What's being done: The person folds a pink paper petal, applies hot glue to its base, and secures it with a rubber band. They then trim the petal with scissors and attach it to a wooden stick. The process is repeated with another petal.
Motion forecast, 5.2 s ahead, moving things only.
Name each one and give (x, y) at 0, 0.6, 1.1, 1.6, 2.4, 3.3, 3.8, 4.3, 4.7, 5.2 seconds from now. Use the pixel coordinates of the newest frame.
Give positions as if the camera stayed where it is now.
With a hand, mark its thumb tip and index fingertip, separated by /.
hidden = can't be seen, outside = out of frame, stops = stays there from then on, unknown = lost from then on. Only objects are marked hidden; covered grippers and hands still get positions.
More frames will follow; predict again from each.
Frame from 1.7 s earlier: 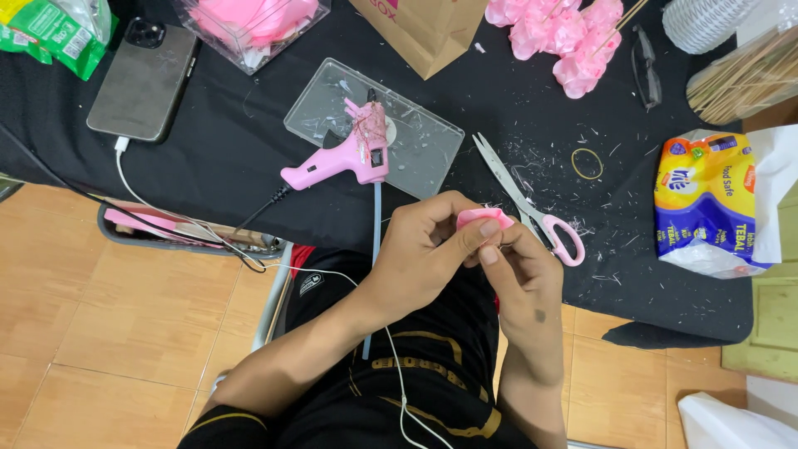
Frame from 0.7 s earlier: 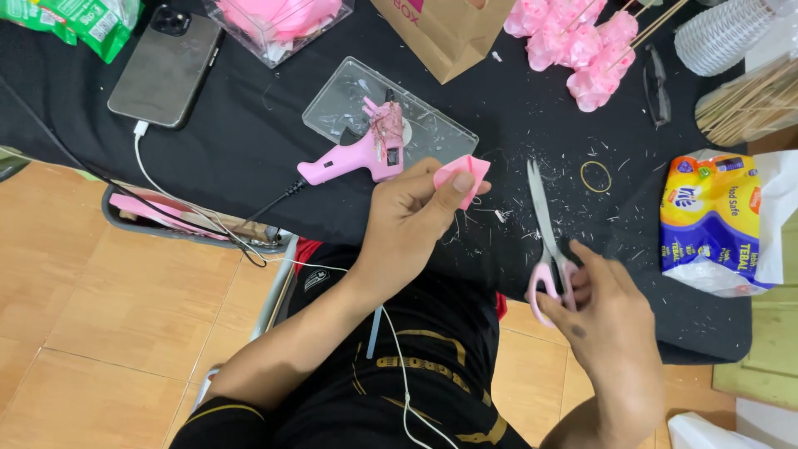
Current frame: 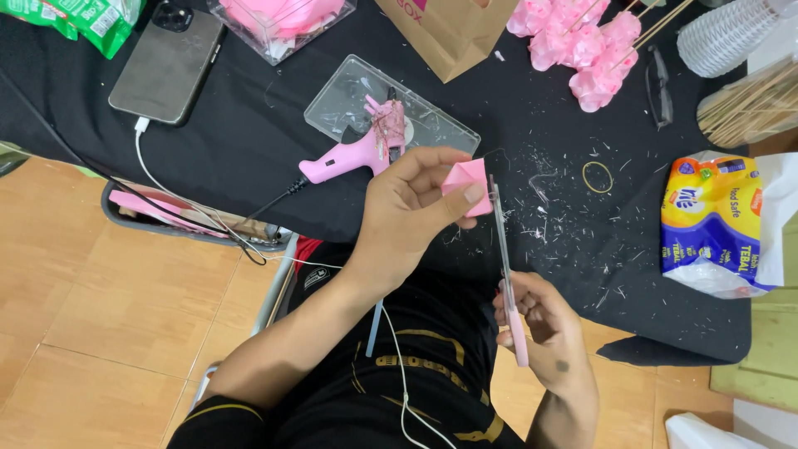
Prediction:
folded pink ribbon petal: (468, 185) (466, 185) (466, 186) (467, 188) (463, 181) (458, 181) (459, 182) (460, 182) (463, 176) outside
pink-handled scissors: (506, 274) (504, 274) (504, 274) (502, 276) (508, 288) (502, 295) (501, 292) (499, 288) (523, 272) (581, 225)
left hand: (478, 192)/(470, 162) (476, 191)/(459, 165) (476, 194)/(459, 166) (475, 194)/(460, 165) (473, 191)/(448, 156) (467, 191)/(447, 164) (468, 193)/(446, 165) (469, 191)/(445, 163) (471, 183)/(441, 160) outside
right hand: (494, 334)/(508, 280) (494, 323)/(503, 277) (493, 322)/(504, 277) (491, 326)/(505, 281) (498, 336)/(509, 300) (502, 345)/(504, 303) (499, 338)/(502, 300) (495, 332)/(501, 297) (504, 318)/(521, 282) (570, 260)/(588, 246)

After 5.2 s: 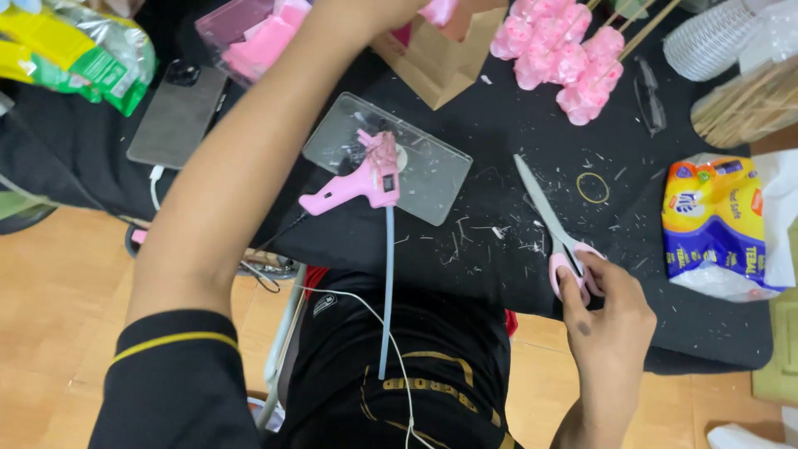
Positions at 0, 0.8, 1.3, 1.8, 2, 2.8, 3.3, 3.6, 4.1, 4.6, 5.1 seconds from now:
pink-handled scissors: (560, 237) (560, 218) (570, 220) (569, 230) stops
pink rose on wooden stick: (583, 100) (583, 100) (583, 100) (636, 114) (638, 168) (570, 206) (591, 211) (581, 219) (581, 298) (525, 231) (536, 244)
left hand: (427, 33)/(409, 40) (564, 58)/(551, 80) (556, 77)/(587, 65) (697, 78)/(679, 82) (659, 177)/(664, 194) (605, 242)/(602, 239) (608, 243)/(612, 235) (585, 215)/(597, 220) (574, 292)/(583, 295) (511, 198)/(526, 202) (536, 224)/(548, 236)
right hand: (563, 271)/(580, 255) (568, 213)/(569, 198) (575, 213)/(573, 197) (624, 211)/(623, 197) (655, 217)/(664, 198) (573, 233)/(609, 197) (583, 234)/(631, 206) (567, 245)/(618, 216) (705, 257)/(626, 175) (635, 256)/(626, 204) (573, 257)/(579, 217)

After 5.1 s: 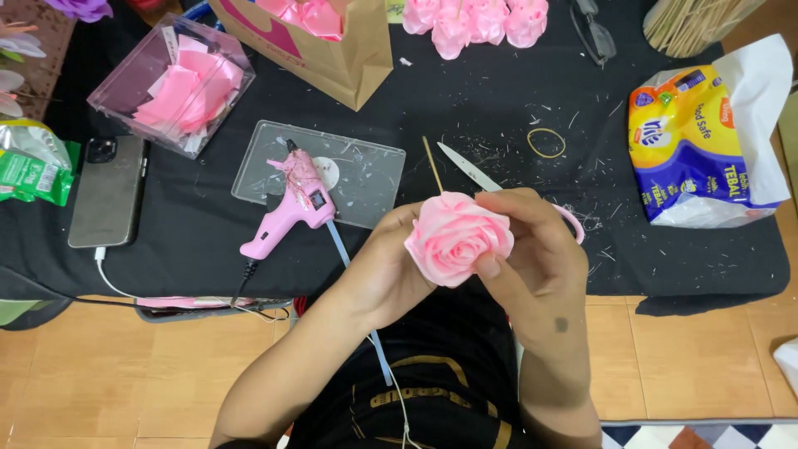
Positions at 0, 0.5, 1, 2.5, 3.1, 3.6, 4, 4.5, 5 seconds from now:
pink rose on wooden stick: (458, 238) (469, 234) (480, 232) (511, 58) (503, 57) stops
left hand: (444, 222)/(466, 228) (449, 218)/(459, 245) (445, 212)/(465, 225) (476, 39)/(476, 51) (488, 157)/(483, 177) (499, 175)/(496, 192) (483, 184)/(508, 177) (466, 283)/(473, 271) (423, 265)/(424, 275)
right hand: (477, 253)/(479, 205) (494, 251)/(481, 233) (476, 257)/(501, 260) (571, 198)/(568, 200) (574, 209)/(549, 220) (539, 218)/(548, 224) (552, 215)/(562, 236) (485, 273)/(523, 271) (473, 276)/(487, 270)

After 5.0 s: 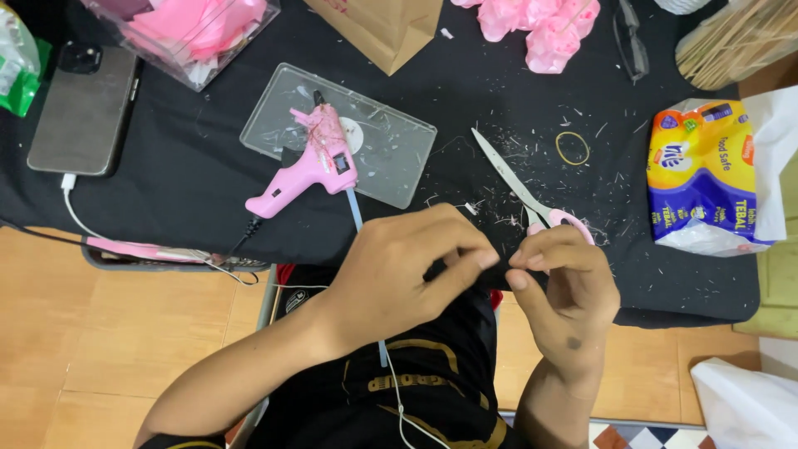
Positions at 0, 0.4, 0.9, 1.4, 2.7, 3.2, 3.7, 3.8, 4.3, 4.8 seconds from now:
left hand: (491, 253)/(486, 263) (493, 262)/(493, 269) (479, 260)/(474, 266) (481, 258)/(481, 272) (433, 283)/(458, 275) (427, 292)/(440, 280) (427, 307)/(437, 280) (428, 309)/(437, 281) (385, 232)/(394, 237) (281, 20)/(256, 47)
right hand: (515, 270)/(537, 267) (505, 274)/(504, 272) (499, 279)/(491, 275) (513, 286)/(510, 280) (460, 266)/(461, 274) (454, 283)/(455, 281) (448, 300)/(450, 294) (447, 302)/(445, 298) (477, 241)/(476, 242) (468, 221)/(472, 255)

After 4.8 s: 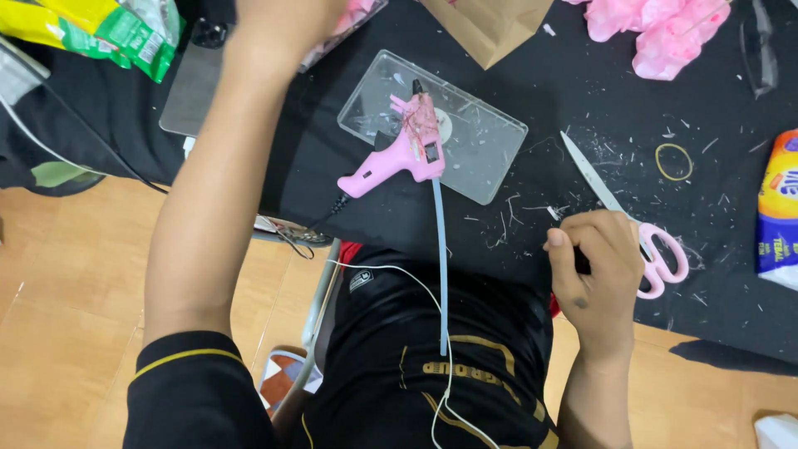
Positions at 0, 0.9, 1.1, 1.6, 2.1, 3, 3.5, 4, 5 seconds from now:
pink ribbon strip: hidden (581, 193) (574, 189) (566, 193) (560, 201) (564, 195) (564, 195) (561, 196) (567, 220)
pink hot glue gun: (411, 147) (411, 147) (411, 147) (390, 119) (465, 209) (468, 217) (467, 216) (447, 195) (449, 163)
left hand: outside/(400, 24) (474, 221)/(477, 230) (410, 148)/(410, 161) (411, 137)/(399, 132) (489, 230)/(467, 210) (488, 237)/(462, 220) (485, 234)/(463, 218) (467, 210)/(441, 193) (538, 252)/(535, 245)
right hand: (555, 220)/(551, 256) (559, 199)/(571, 170) (549, 203)/(565, 165) (534, 212)/(566, 160) (529, 221)/(555, 166) (528, 221)/(565, 157) (528, 222)/(563, 161) (536, 220)/(561, 166) (558, 244)/(577, 187)

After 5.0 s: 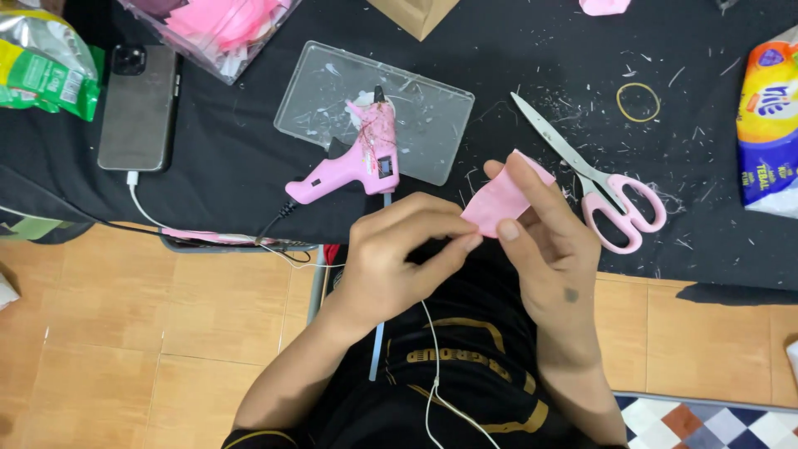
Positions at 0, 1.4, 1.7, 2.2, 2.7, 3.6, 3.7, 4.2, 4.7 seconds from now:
pink ribbon strip: (504, 197) (505, 193) (514, 207) (505, 208) (508, 207) (498, 209) (499, 212) (514, 227) (510, 218)
left hand: (478, 236)/(473, 229) (473, 236)/(473, 228) (488, 254)/(488, 226) (481, 246)/(482, 227) (480, 247)/(487, 251) (474, 241)/(458, 194) (473, 240)/(460, 186) (470, 243)/(477, 192) (478, 241)/(481, 230)
right hand: (500, 223)/(513, 159) (480, 232)/(471, 221) (491, 222)/(484, 222) (484, 229)/(478, 232) (488, 230)/(483, 236) (485, 240)/(479, 242) (483, 240)/(477, 242) (475, 250)/(483, 246) (477, 254)/(481, 243)

